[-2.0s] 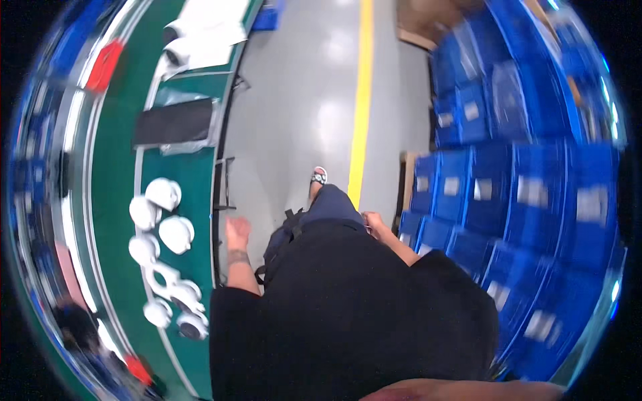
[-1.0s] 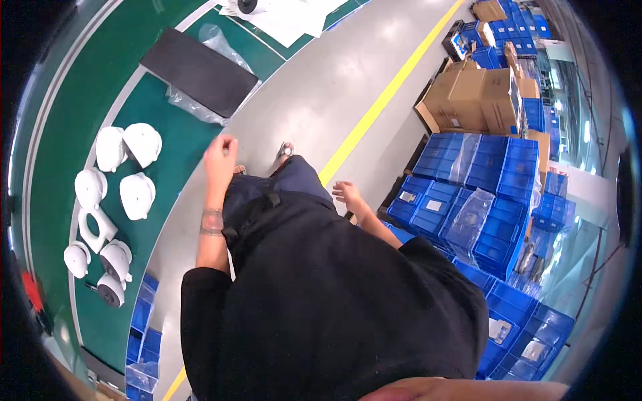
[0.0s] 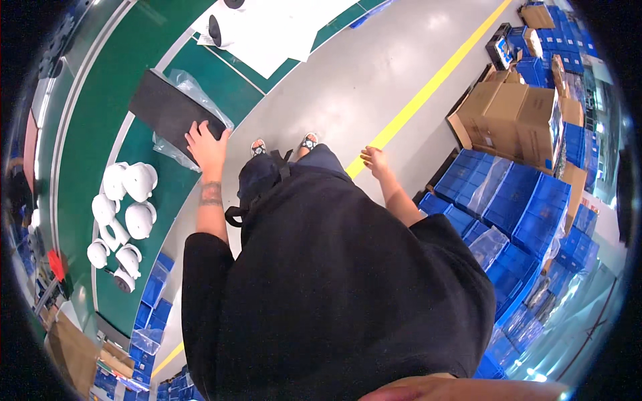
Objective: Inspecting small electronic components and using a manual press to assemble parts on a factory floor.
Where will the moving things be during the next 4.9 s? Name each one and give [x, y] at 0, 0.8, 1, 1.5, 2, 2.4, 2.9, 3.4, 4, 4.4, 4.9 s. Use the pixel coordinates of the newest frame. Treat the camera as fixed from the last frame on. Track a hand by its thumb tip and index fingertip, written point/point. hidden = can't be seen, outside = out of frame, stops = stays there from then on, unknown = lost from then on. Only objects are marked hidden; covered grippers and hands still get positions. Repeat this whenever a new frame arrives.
small white sheet: [261, 44] [261, 44] [261, 44] [261, 44] [264, 35] [243, 43] [252, 52] [292, 20] hidden hidden hidden
left hand: [226, 131]/[204, 121] [174, 152]/[176, 148] [170, 138]/[174, 132] [298, 63]/[283, 45] [287, 56]/[280, 49] [246, 56]/[250, 57] [254, 62]/[251, 69] [333, 15]/[320, 19] outside outside outside
right hand: [367, 148]/[364, 148] [354, 148]/[351, 148] [357, 150]/[353, 151] [382, 159]/[378, 159] [385, 167]/[381, 167] [419, 123]/[415, 125] [432, 104]/[427, 106] [457, 78]/[452, 80] [469, 79]/[464, 80] [485, 42]/[482, 44] outside

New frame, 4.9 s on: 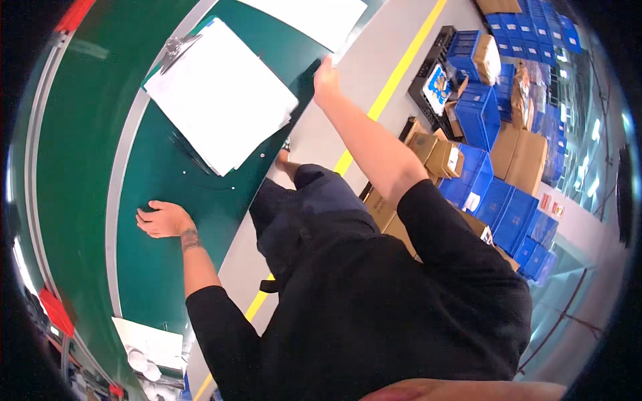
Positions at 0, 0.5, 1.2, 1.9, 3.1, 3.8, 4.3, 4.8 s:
right hand: [321, 59]/[317, 71] [321, 59]/[329, 78] stops

